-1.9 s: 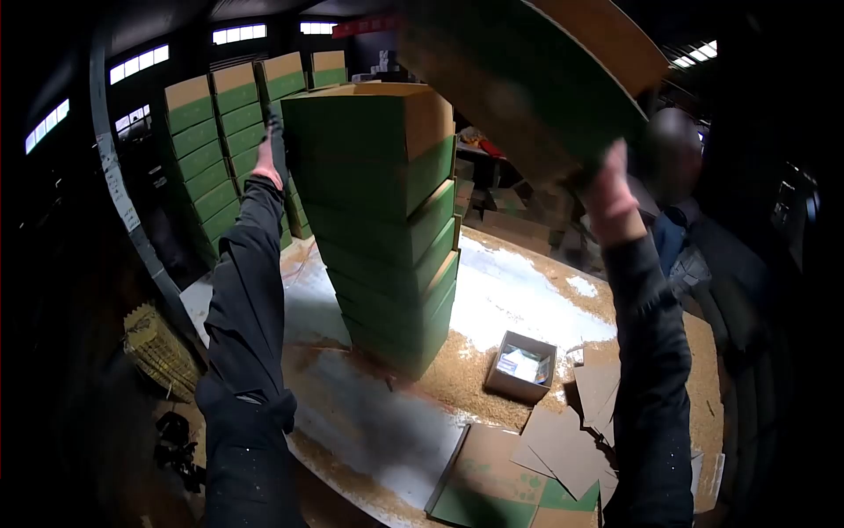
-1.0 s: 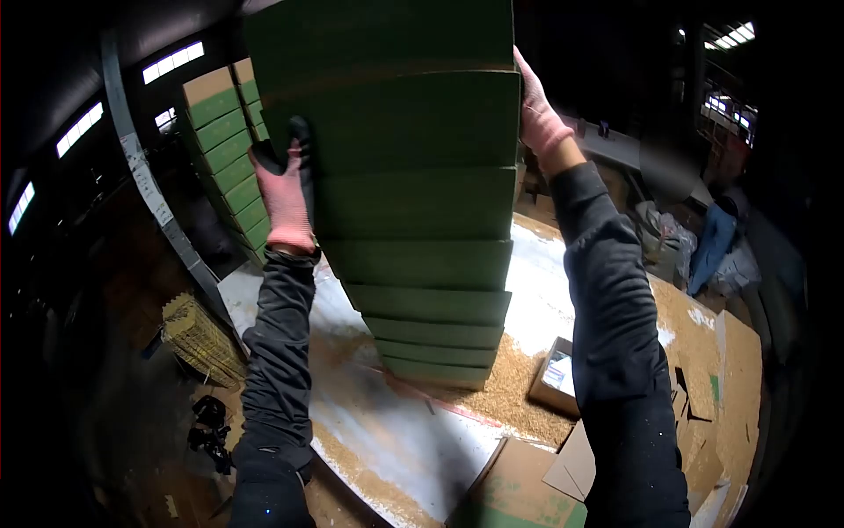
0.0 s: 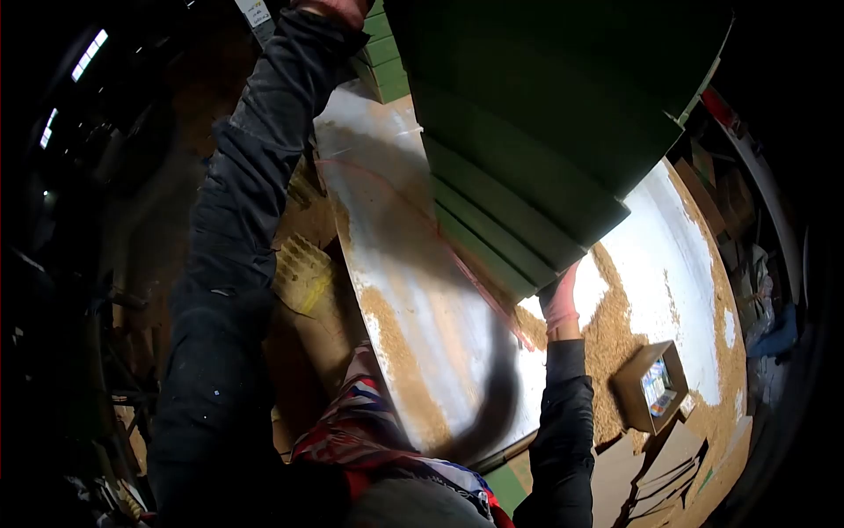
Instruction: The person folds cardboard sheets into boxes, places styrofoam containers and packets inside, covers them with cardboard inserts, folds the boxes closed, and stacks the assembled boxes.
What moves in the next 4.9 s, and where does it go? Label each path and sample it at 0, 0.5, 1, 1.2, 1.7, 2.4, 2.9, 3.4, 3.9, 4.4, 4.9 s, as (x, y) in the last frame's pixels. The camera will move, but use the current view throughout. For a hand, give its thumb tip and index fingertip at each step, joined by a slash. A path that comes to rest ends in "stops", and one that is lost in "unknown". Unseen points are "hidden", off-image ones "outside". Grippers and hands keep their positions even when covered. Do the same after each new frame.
stack of green boxes: (541, 139) (316, 52) (297, 33) (304, 37) (330, 26) (308, 27) stops
green and brown cardboard box: (508, 482) (508, 482) (508, 482) (508, 482) (508, 482) (548, 501) outside outside outside outside outside
left hand: outside (219, 2)/outside (220, 29)/(222, 32) (220, 60)/(220, 62) (345, 74)/(351, 66) (514, 467)/(521, 438) (574, 492)/(566, 474) outside/(627, 510) (587, 495)/(607, 472) outside/(597, 523) outside
right hand: (571, 237)/(547, 224) (344, 172)/(369, 156) (321, 94)/(338, 105) (324, 84)/(339, 98) (408, 131)/(423, 129) (552, 516)/(575, 515) outside outside outside outside outside

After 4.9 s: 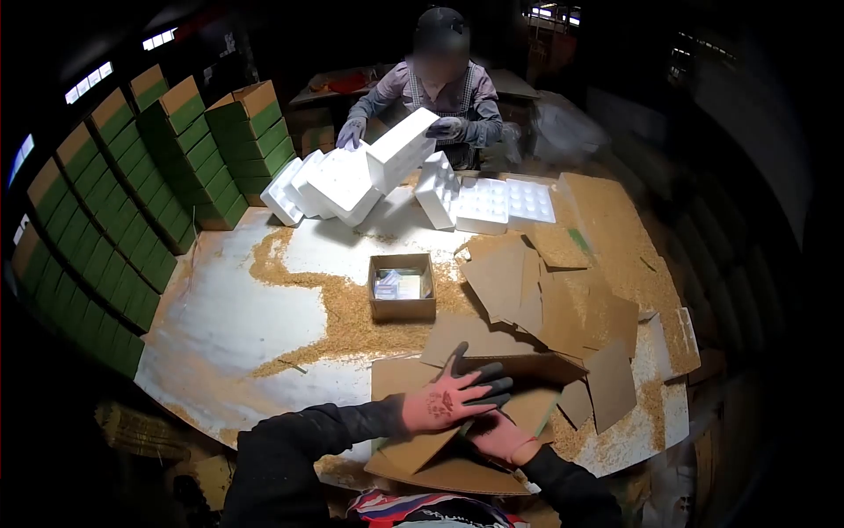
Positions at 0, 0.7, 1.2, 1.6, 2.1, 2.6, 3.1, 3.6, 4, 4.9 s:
green and brown cardboard box: (462, 422) (486, 383) (467, 418) (479, 407) (465, 406) (461, 441) (498, 420) (493, 419) stops
styrofoam tray filled with husks: (675, 343) (675, 343) (675, 343) (675, 343) (673, 349) (511, 360) (494, 421) stops
brown cardboard insert: (468, 339) (468, 339) (468, 339) (468, 339) (468, 339) (468, 339) (468, 339) (469, 345) (476, 319) (577, 298)
small printed packet: hidden hidden hidden hidden hidden hidden hidden hidden (403, 310) (500, 395)
left hand: (465, 400)/(491, 387) (467, 349)/(456, 300) (386, 445)/(391, 422) (427, 383)/(412, 364) (417, 385)/(389, 366) (441, 380)/(432, 373) (438, 390)/(433, 371) (419, 396)/(414, 378) (402, 305)/(389, 301) (471, 361)/(482, 345)
right hand: (481, 444)/(479, 440) (512, 428)/(558, 397) (533, 408)/(539, 404) (665, 367)/(673, 371) (687, 372)/(685, 372) (593, 393)/(584, 377) (544, 423)/(560, 401) (514, 372)/(507, 345) (512, 341)/(513, 330) (612, 345)/(615, 332)

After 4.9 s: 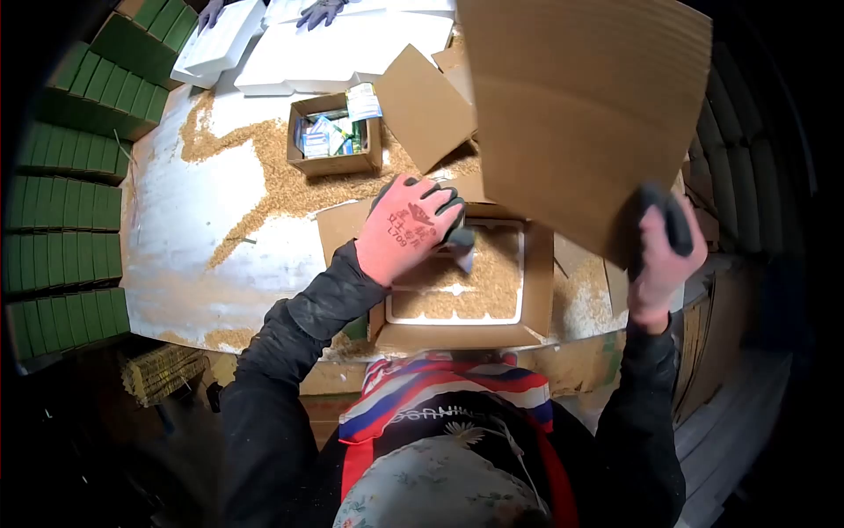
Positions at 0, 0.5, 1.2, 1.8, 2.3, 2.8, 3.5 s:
green and brown cardboard box: (462, 280) (462, 280) (337, 189) (274, 52) (169, 179) (188, 214) (188, 214)
brown cardboard insert: (580, 119) (456, 274) hidden hidden (177, 181) (182, 222) (182, 222)
flat green and brown box blank: (343, 235) (343, 235) (343, 235) (343, 235) (343, 235) (391, 249) (370, 271)
left hand: (417, 207)/(430, 183) (319, 235)/(318, 213) (232, 232)/(214, 241) (202, 145)/(194, 144) (263, 215)/(252, 203) (337, 283)/(317, 268) (311, 283)/(331, 252)
right hand: (634, 208)/(639, 187) (550, 299)/(547, 270) (404, 195)/(398, 194) (315, 107)/(326, 108) (193, 161)/(206, 156) (401, 248)/(410, 214) (431, 266)/(418, 226)

